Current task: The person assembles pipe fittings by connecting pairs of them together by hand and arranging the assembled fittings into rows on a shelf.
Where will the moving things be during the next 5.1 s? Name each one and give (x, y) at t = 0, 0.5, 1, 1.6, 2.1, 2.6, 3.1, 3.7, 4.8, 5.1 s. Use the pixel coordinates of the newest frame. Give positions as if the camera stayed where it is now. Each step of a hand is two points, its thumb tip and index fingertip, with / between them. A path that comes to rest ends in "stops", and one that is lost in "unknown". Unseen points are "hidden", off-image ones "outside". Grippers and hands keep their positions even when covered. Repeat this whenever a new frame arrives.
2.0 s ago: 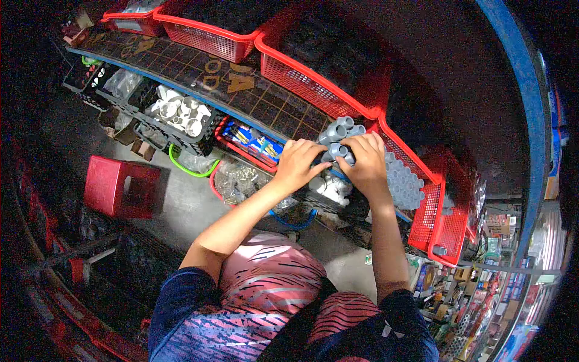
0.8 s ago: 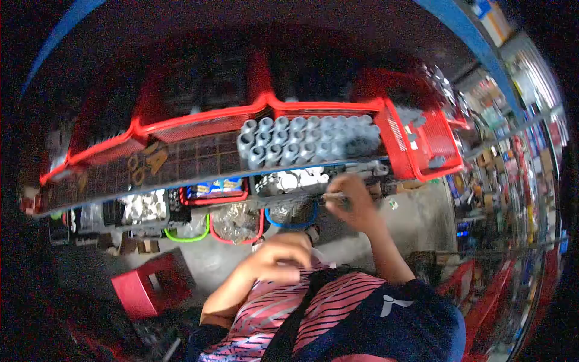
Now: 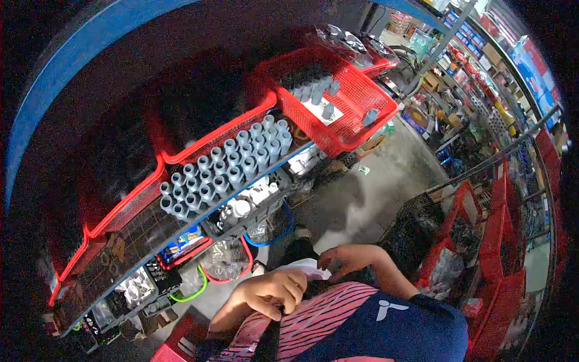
gray PVC pipe fitting: hidden hidden hidden hidden hidden hidden hidden hidden (328, 57) (297, 148)
gray PVC pipe fitting: hidden hidden hidden hidden hidden hidden hidden hidden (351, 66) (386, 116)
left hand: (276, 321)/(281, 311) (318, 225)/(328, 222) (356, 173)/(344, 176) (353, 163)/(341, 167) (357, 160)/(347, 163) (351, 164)/(342, 167) (354, 126)/(347, 123) (328, 100)/(322, 96) (322, 60)/(313, 56) (286, 169)/(278, 168)
right hand: (332, 283)/(319, 268) (378, 162)/(375, 156) (402, 85)/(404, 81) (382, 92)/(381, 81) (388, 92)/(389, 85) (380, 96)/(380, 86) (394, 93)/(393, 90) (374, 108)/(364, 96) (361, 64)/(360, 58) (392, 106)/(389, 99)

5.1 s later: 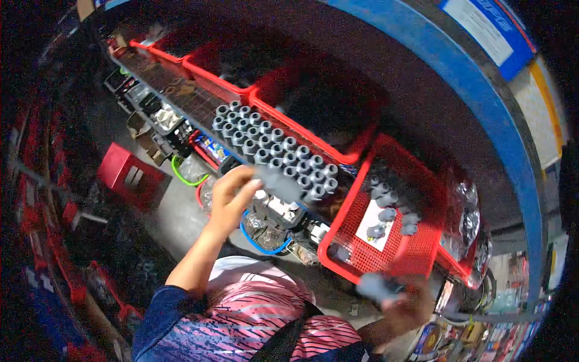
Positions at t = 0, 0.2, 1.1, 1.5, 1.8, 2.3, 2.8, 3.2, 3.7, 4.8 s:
gray PVC pipe fitting: (279, 184) (212, 183) (207, 102) (226, 102) (230, 103) (228, 103) stops
gray PVC pipe fitting: (380, 288) (300, 293) (185, 210) (195, 222) (189, 208) (196, 202) (193, 200) (189, 198) (180, 134) (210, 119)
left hand: (258, 183)/(259, 177) (193, 185)/(194, 183) (198, 102)/(199, 95) (217, 101)/(220, 95) (221, 102)/(223, 96) (218, 102)/(224, 95) (219, 101)/(223, 97) (218, 99)/(223, 96) (176, 147)/(188, 122) (206, 128)/(211, 114)
right hand: (395, 290)/(405, 284) (302, 308)/(317, 297) (187, 221)/(193, 210) (196, 233)/(204, 223) (187, 214)/(199, 210) (199, 211)/(206, 202) (195, 206)/(203, 199) (191, 204)/(200, 197) (178, 140)/(184, 126) (205, 145)/(219, 137)

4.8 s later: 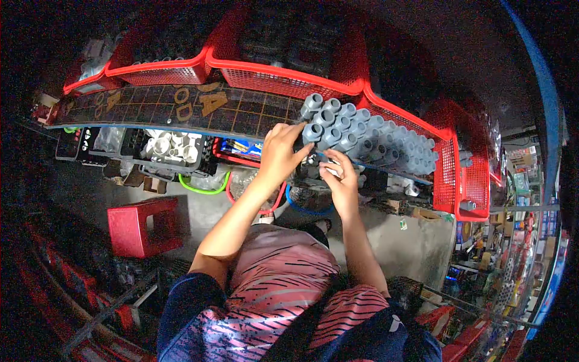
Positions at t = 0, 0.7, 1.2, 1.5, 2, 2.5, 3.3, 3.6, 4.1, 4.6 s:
gray PVC pipe fitting: hidden hidden hidden hidden hidden hidden hidden (458, 174) (315, 118) (297, 111)
gray PVC pipe fitting: hidden hidden hidden hidden hidden hidden (470, 148) (492, 178) (472, 220) (428, 244)
left hand: (310, 147)/(305, 126) (215, 346)/(226, 339) outside outside (515, 279)/(500, 276) (477, 156)/(475, 152) (465, 144)/(462, 141) (459, 180)/(459, 172) (311, 129)/(309, 118) (292, 117)/(292, 108)
right hand: (320, 170)/(328, 151) (337, 190)/(340, 176) (363, 218)/(367, 202) (381, 229)/(382, 216) (432, 236)/(431, 224) (488, 213)/(489, 205) (468, 156)/(467, 143) (493, 186)/(501, 178) (470, 230)/(484, 225) (424, 256)/(441, 250)

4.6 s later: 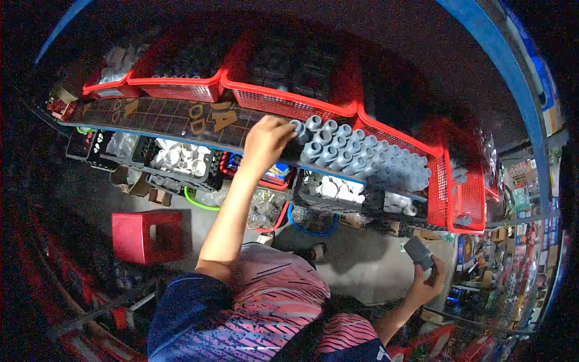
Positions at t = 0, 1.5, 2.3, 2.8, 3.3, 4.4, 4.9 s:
gray PVC pipe fitting: (420, 253) (379, 233) (283, 135) (299, 123) (300, 121) (289, 116) (289, 116)
left hand: (293, 135)/(293, 127) (291, 132)/(290, 125) (277, 146)/(270, 122) (292, 132)/(291, 112) (295, 124)/(291, 112) (351, 162)/(350, 160) (434, 207)/(435, 205)
right hand: (416, 264)/(433, 258) (379, 244)/(394, 230) (283, 167)/(290, 147) (296, 210)/(298, 203) (308, 206)/(309, 200) (395, 227)/(396, 221) (460, 249)/(459, 244)

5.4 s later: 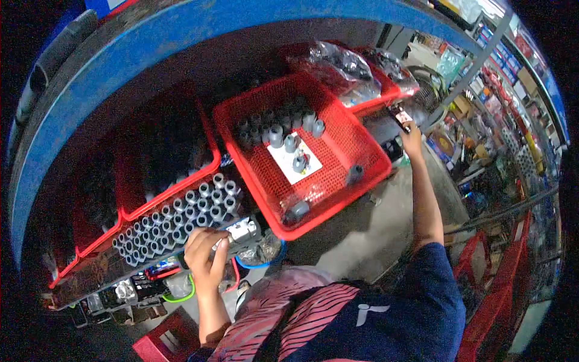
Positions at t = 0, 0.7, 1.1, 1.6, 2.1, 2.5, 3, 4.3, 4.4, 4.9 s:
gray PVC pipe fitting: hidden hidden hidden hidden hidden hidden (259, 158) (128, 311) (124, 305) (120, 263)
gray PVC pipe fitting: hidden hidden hidden hidden (314, 127) (314, 127) (343, 229) (225, 301) (211, 307) (204, 315)
left hand: (224, 240)/(223, 235) (278, 188)/(271, 177) (292, 180)/(287, 166) (278, 141)/(282, 137) (288, 145)/(292, 137) (289, 139)/(293, 132) (251, 177)/(236, 158) (129, 319)/(117, 317) (124, 313)/(115, 311) (118, 270)/(112, 262)
right hand: (403, 129)/(405, 123) (410, 107)/(409, 103) (397, 118)/(397, 110) (331, 155)/(322, 144) (320, 127)/(318, 116) (322, 130)/(321, 123) (355, 235)/(352, 215) (227, 300)/(230, 292) (213, 307)/(217, 298) (208, 316)/(210, 309)

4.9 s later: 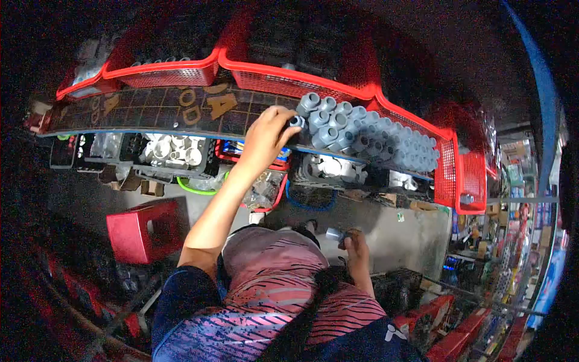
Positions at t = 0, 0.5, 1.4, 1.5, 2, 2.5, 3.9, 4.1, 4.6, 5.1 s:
gray PVC pipe fitting: (337, 236) (334, 227) (310, 162) (306, 160) (306, 141) (309, 135) (313, 133) (313, 133) (313, 133) hidden
left hand: (298, 130)/(294, 115) (304, 123)/(301, 107) (303, 177)/(306, 153) (303, 175)/(303, 151) (305, 151)/(299, 135) (303, 145)/(298, 131) (290, 146)/(284, 132) (319, 156)/(318, 147) (441, 196)/(438, 194) (454, 205)/(449, 203)
right hand: (345, 239)/(346, 233) (341, 232)/(345, 223) (312, 168)/(322, 154) (308, 163)/(319, 152) (315, 170)/(320, 158) (320, 170)/(329, 153) (341, 203)/(349, 180) (382, 220)/(383, 203) (488, 216)/(487, 217) (480, 182)/(483, 179)

